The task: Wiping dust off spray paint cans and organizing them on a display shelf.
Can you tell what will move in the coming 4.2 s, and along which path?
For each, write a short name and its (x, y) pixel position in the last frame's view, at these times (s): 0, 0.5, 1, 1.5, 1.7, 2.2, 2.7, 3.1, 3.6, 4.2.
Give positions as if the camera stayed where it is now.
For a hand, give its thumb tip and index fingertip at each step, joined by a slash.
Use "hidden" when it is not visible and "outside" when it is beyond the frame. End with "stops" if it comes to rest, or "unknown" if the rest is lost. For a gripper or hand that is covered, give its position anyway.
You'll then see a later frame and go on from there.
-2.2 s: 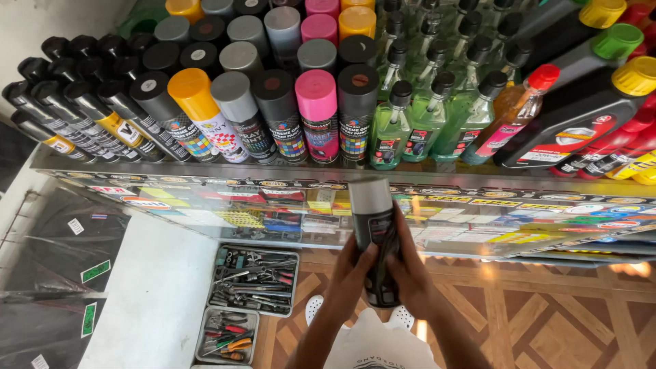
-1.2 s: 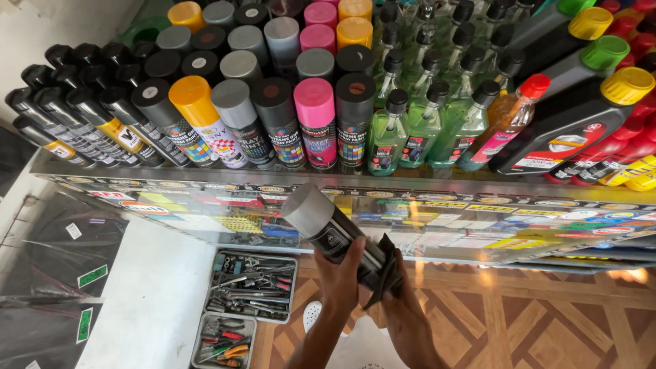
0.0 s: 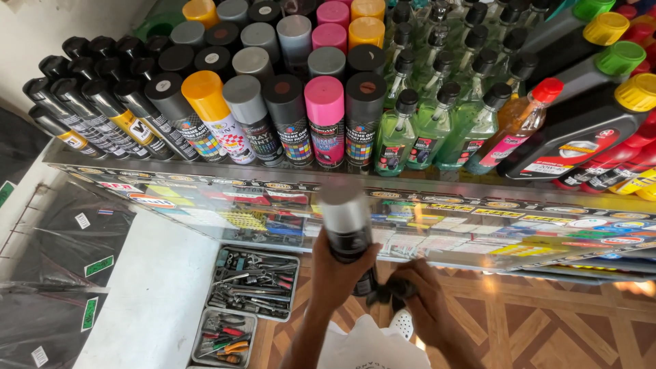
black spray can with silver cap: (348, 234) (365, 272) (369, 220) (380, 258) (365, 252) (358, 257) (342, 213) (342, 222) (339, 231) (401, 268)
dark wiping cloth: (393, 291) (428, 284) (391, 254) (410, 223) (386, 231) (381, 219) (379, 270) (401, 254) (397, 256) (373, 242)
left hand: (376, 250)/(357, 229) (357, 310)/(354, 273) (376, 228)/(374, 210) (380, 269)/(381, 241) (374, 284)/(362, 233) (365, 280)/(355, 245) (352, 223)/(328, 198) (357, 239)/(333, 206) (353, 249)/(323, 217) (418, 292)/(395, 254)
right hand: (406, 295)/(390, 283) (422, 290)/(428, 288) (374, 292)/(394, 237) (396, 250)/(394, 204) (360, 293)/(371, 230) (374, 243)/(372, 216) (371, 279)/(367, 249) (428, 280)/(386, 244) (392, 270)/(374, 249) (409, 270)/(405, 243)

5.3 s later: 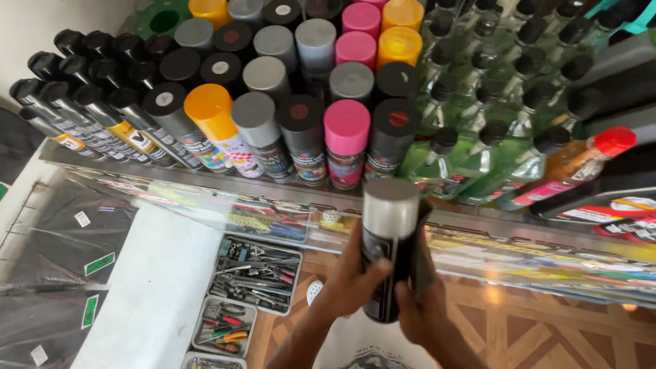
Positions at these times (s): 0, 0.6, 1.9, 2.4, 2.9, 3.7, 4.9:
black spray can with silver cap: (386, 249) (310, 185) (290, 19) (301, 25) (305, 32) (304, 88) (311, 87)
dark wiping cloth: (422, 251) (337, 264) (344, 68) (348, 39) (351, 17) (317, 73) (322, 38)
left hand: (386, 264)/(380, 217) (319, 228)/(294, 154) (301, 73)/outside (307, 56)/outside (311, 68)/outside (287, 86)/(273, 19) (342, 194)/(267, 169)
right hand: (401, 282)/(417, 232) (354, 257)/(329, 238) (333, 54)/outside outside (330, 13)/outside (328, 110)/(315, 77) (332, 66)/(316, 31)

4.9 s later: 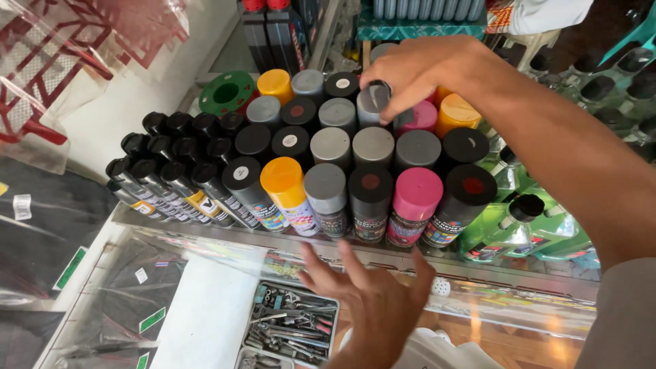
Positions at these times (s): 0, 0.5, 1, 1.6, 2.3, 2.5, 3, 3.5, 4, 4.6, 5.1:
white checkered spray can with grey cap: (374, 106) (388, 142) (419, 226) (417, 339) outside (568, 350) (583, 346) (558, 337) (608, 327) outside outside
dark wiping cloth: (379, 94) (413, 96) (493, 99) (470, 287) (563, 299) (563, 316) (561, 356) (535, 346) (598, 344) outside outside
left hand: (414, 250)/(348, 235) (412, 305)/(397, 319) (379, 292)/(405, 197) outside/(417, 318) outside/(525, 332) outside/(516, 318) (551, 359)/(532, 316) (527, 349)/(510, 300) (577, 362)/(547, 290) (637, 341)/(617, 306) (622, 356)/(595, 316)

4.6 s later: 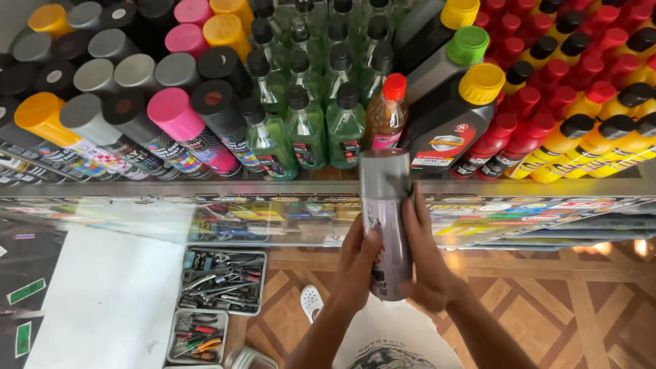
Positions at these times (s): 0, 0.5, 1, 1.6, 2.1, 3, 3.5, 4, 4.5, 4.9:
white checkered spray can with grey cap: (387, 225) (371, 239) (365, 241) (356, 239) (355, 238) (331, 237) (333, 239) (326, 236) (323, 241) (329, 246)
dark wiping cloth: (408, 193) (391, 201) (385, 211) (370, 204) (365, 198) (359, 296) (355, 263) (354, 260) (336, 245) (351, 259)
left hand: (374, 235)/(381, 213) (364, 250)/(367, 225) (359, 255)/(360, 228) (344, 249)/(353, 226) (345, 250)/(354, 229) (335, 255)/(331, 226) (336, 261)/(332, 222) (333, 253)/(325, 220) (335, 256)/(326, 226) (348, 258)/(338, 239)
right hand: (398, 289)/(401, 204) (384, 296)/(384, 213) (384, 307)/(380, 220) (366, 302)/(363, 219) (359, 291)/(360, 213) (352, 320)/(351, 243) (354, 335)/(354, 258) (357, 335)/(351, 262) (354, 334)/(341, 259) (358, 296)/(343, 223)

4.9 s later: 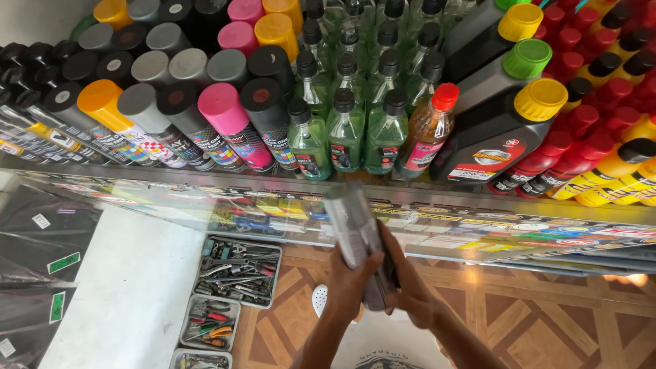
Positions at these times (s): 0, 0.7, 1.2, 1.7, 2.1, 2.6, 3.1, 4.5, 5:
white checkered spray can with grey cap: (359, 246) (333, 228) (352, 234) (383, 260) (392, 271) (404, 260) (385, 265) hidden outside
dark wiping cloth: (384, 261) (367, 287) (416, 238) (359, 198) (412, 260) (420, 206) (387, 203) hidden hidden
left hand: (379, 260)/(368, 239) (363, 246)/(342, 216) (376, 257)/(358, 227) (392, 287)/(389, 252) (399, 298)/(390, 259) (417, 297)/(398, 258) (397, 298)/(388, 254) unknown
right hand: (391, 300)/(377, 224) (415, 303)/(363, 258) (427, 256)/(423, 231) (394, 269)/(381, 208) (396, 271)/(398, 236) (418, 270)/(426, 220) (404, 256)/(407, 219) unknown

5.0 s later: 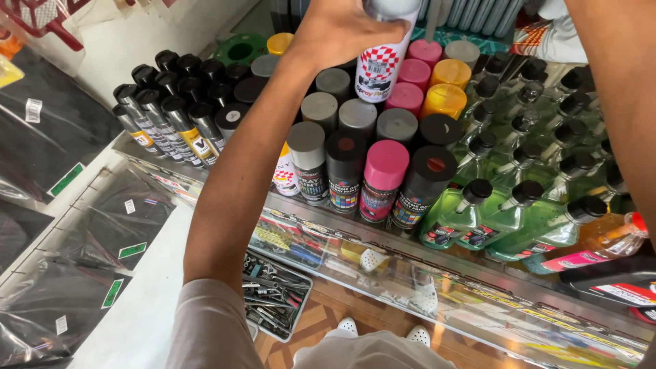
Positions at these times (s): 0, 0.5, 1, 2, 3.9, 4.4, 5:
white checkered spray can with grey cap: (383, 43) (375, 39) (362, 49) (370, 82) stops
black spray can with glossy black cap: hidden hidden hidden (375, 61) (473, 98) (507, 263) (451, 352)
dark wiping cloth: hidden hidden hidden hidden hidden (613, 290) outside
left hand: (399, 30)/(390, 8) (386, 32)/outside (370, 71)/(363, 15) (354, 70)/(363, 50) (440, 265)/(405, 256) (446, 298)/(470, 239) outside/(463, 334)

